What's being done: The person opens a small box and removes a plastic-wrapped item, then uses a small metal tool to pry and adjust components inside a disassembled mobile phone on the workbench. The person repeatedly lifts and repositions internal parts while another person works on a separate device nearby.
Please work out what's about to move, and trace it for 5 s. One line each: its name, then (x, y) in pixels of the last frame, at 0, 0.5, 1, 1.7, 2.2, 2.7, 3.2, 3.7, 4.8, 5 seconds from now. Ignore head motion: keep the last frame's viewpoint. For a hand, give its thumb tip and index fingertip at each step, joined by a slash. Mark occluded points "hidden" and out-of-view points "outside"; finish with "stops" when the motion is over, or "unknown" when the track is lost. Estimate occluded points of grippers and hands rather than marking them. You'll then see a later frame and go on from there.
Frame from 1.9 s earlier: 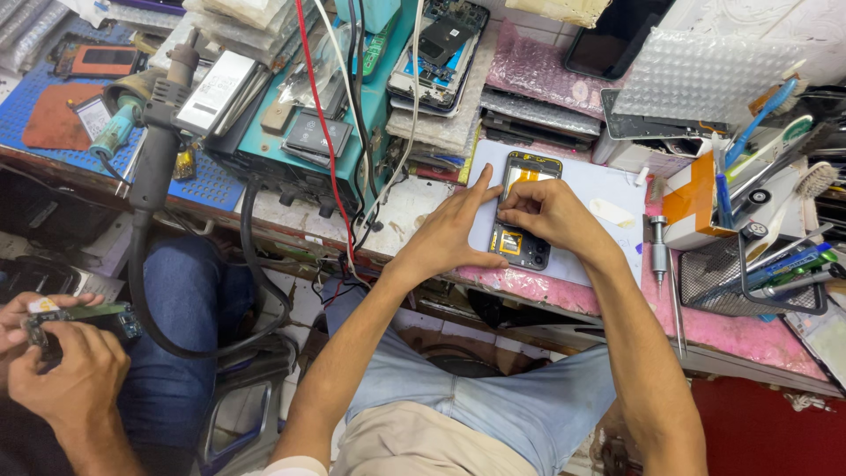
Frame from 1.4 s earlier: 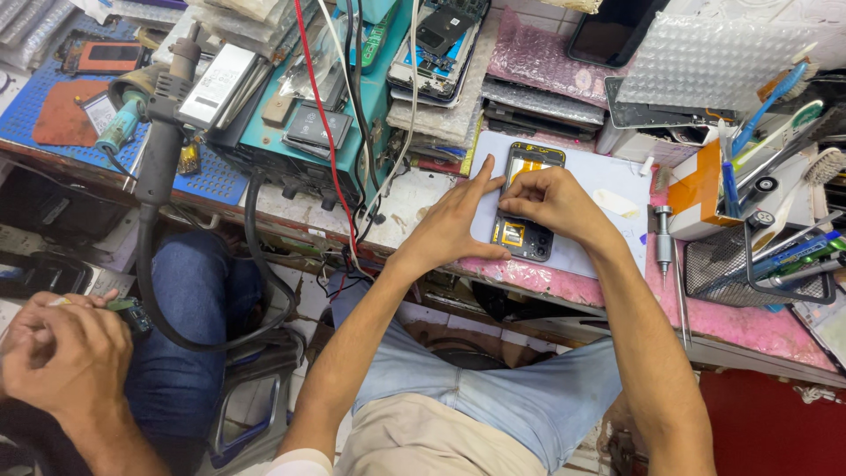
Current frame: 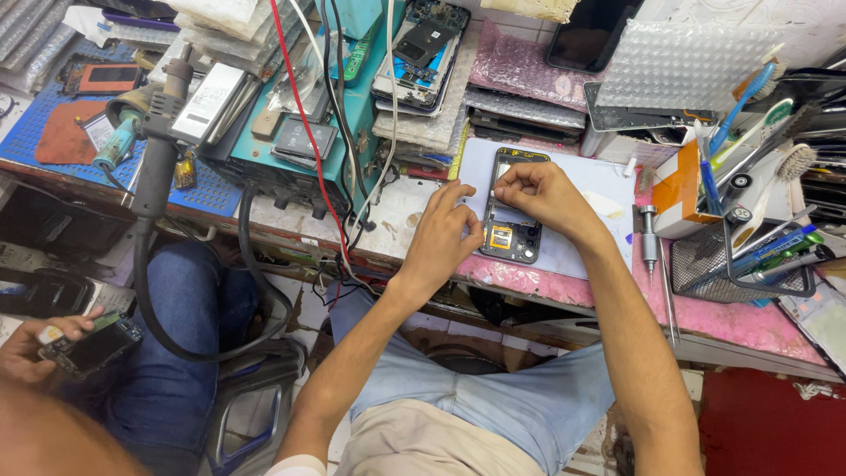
left hand: (478, 229)/(469, 229) (463, 224)/(455, 223) (471, 218)/(466, 212) (480, 223)/(480, 220) (477, 215)/(474, 210) (447, 213)/(444, 214) (480, 258)/(466, 177) (488, 270)/(471, 174) stops
right hand: (498, 195)/(496, 195) (499, 195)/(498, 196) (500, 194)/(500, 193) (505, 183)/(505, 186) (504, 185)/(504, 187) (505, 188)/(505, 187) (503, 201)/(503, 194) (498, 201)/(498, 193) (491, 224)/(493, 220) (493, 215)/(495, 214)

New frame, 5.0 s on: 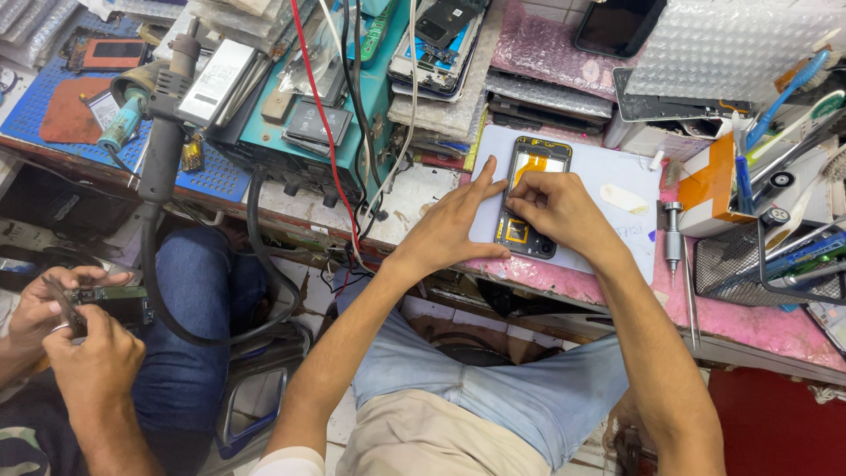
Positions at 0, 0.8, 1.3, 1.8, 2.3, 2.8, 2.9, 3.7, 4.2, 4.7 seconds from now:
left hand: (507, 258)/(490, 154) (506, 259)/(485, 153) (505, 259)/(484, 154) (505, 260)/(485, 154) (507, 261)/(485, 155) (506, 261)/(486, 154) (507, 260)/(485, 154) (504, 256)/(496, 183) (516, 212)/(514, 190) (465, 217)/(461, 200)
right hand: (511, 203)/(513, 201) (507, 219)/(507, 215) (511, 198)/(513, 196) (506, 220)/(508, 216) (508, 208)/(510, 207) (504, 223)/(505, 218) (506, 212)/(509, 209) (527, 191)/(528, 188) (536, 184)/(536, 180) (556, 170)/(538, 168)

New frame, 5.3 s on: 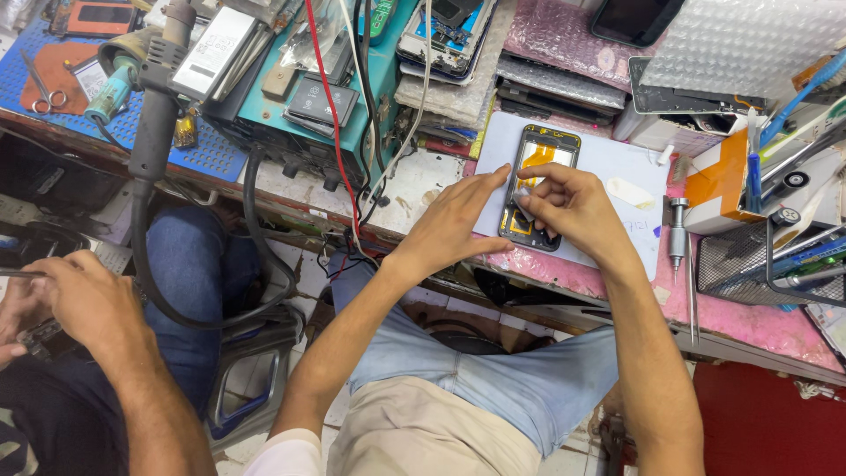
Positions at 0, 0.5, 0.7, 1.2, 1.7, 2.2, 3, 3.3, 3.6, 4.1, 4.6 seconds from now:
small metal blade tool: (521, 197) (513, 202) (512, 201) (509, 210) (509, 216) (507, 218) (509, 210) (508, 213) (505, 216) (510, 204) (508, 205)
right hand: (525, 202)/(522, 184) (517, 198)/(519, 194) (520, 197)/(520, 195) (515, 207)/(518, 207) (514, 211)/(517, 212) (513, 214)/(514, 212) (512, 210)/(513, 207) (513, 212)/(514, 209) (512, 211)/(511, 206) (515, 201)/(514, 196) (513, 205)/(512, 199)

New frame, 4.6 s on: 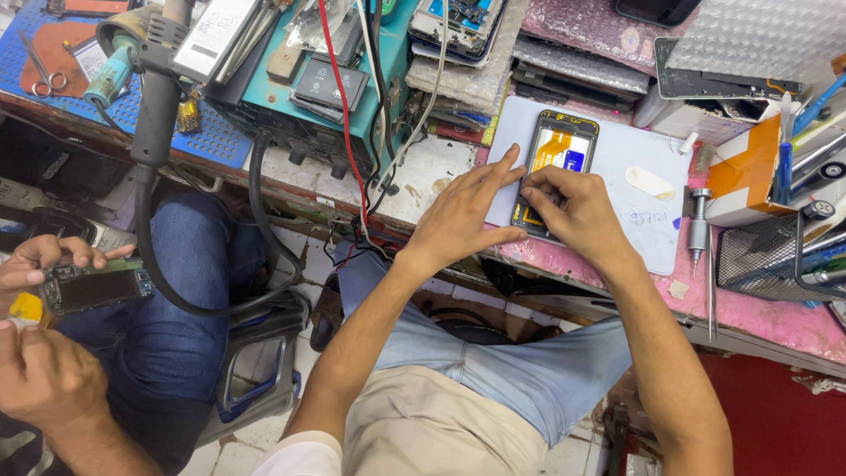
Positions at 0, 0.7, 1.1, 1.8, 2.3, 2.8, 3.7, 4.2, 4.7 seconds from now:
small metal blade tool: (522, 196) (522, 197) (523, 197) (521, 201) (518, 203) (519, 205) (533, 191) (568, 165) (574, 174)
left hand: (523, 240)/(514, 145) (523, 241)/(515, 144) (524, 242)/(515, 145) (523, 241)/(515, 145) (523, 240)/(514, 146) (523, 241)/(516, 146) (520, 227)/(519, 184) (495, 186)/(487, 175) (523, 239)/(522, 209)
right hand: (528, 196)/(527, 189) (528, 196)/(526, 189) (531, 194)/(529, 188) (528, 199)/(526, 193) (527, 201)/(524, 195) (526, 201)/(525, 194) (539, 192)/(539, 184) (570, 165)/(575, 154) (579, 172)/(583, 159)

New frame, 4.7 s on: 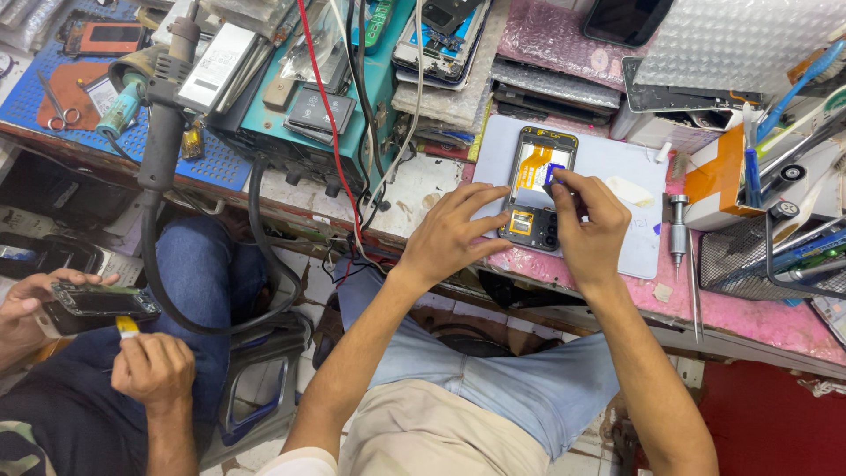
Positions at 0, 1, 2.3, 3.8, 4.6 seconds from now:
disassembled black phone with orange flex cable: (537, 188) (540, 189) (566, 224) stops
small metal blade tool: (551, 186) (634, 176) (523, 186) (512, 186) (512, 196)
left hand: (507, 249)/(505, 221) (578, 253)/(531, 174) (505, 249)/(499, 142) (505, 247)/(485, 135) (504, 248)/(488, 140)
right hand: (556, 185)/(558, 173) (643, 173)/(647, 162) (528, 187)/(533, 175) (516, 184)/(514, 181) (514, 188)/(513, 184)

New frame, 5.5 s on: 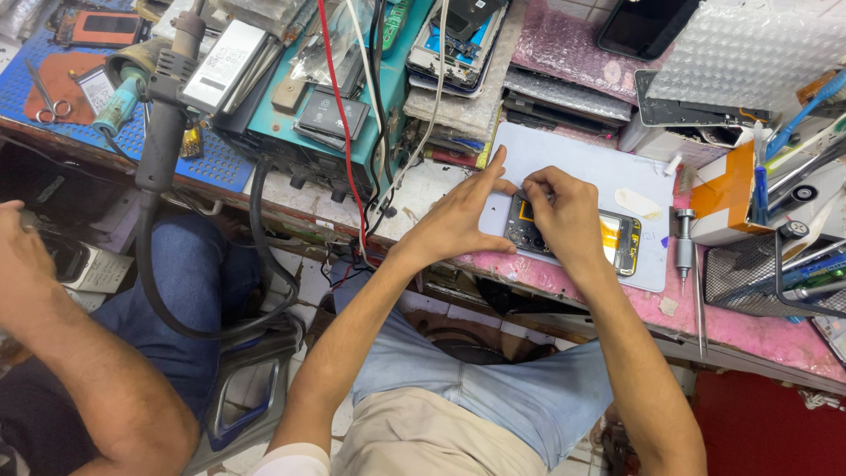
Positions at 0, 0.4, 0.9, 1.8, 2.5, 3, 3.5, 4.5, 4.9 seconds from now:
disassembled black phone with orange flex cable: (574, 234) (573, 234) (573, 236) (572, 232) (572, 232) (580, 230) (577, 228) (578, 208) (577, 200)
small metal blade tool: (525, 192) (520, 197) (523, 194) (623, 209) (641, 211) (663, 216) (663, 214) (656, 212) (651, 210)
left hand: (512, 254)/(499, 143) (512, 254)/(500, 145) (512, 256)/(501, 148) (525, 164)/(515, 170) (528, 176)/(513, 181) (570, 271)/(592, 171) (569, 272)/(583, 199) (515, 196)/(598, 152) (520, 207)/(596, 139)
right hand: (530, 182)/(530, 180) (527, 190)/(525, 184) (527, 192)/(527, 187) (635, 206)/(637, 203) (653, 210)/(654, 207) (678, 213)/(674, 212) (675, 213)/(672, 211) (670, 209)/(665, 207) (666, 209)/(665, 206)

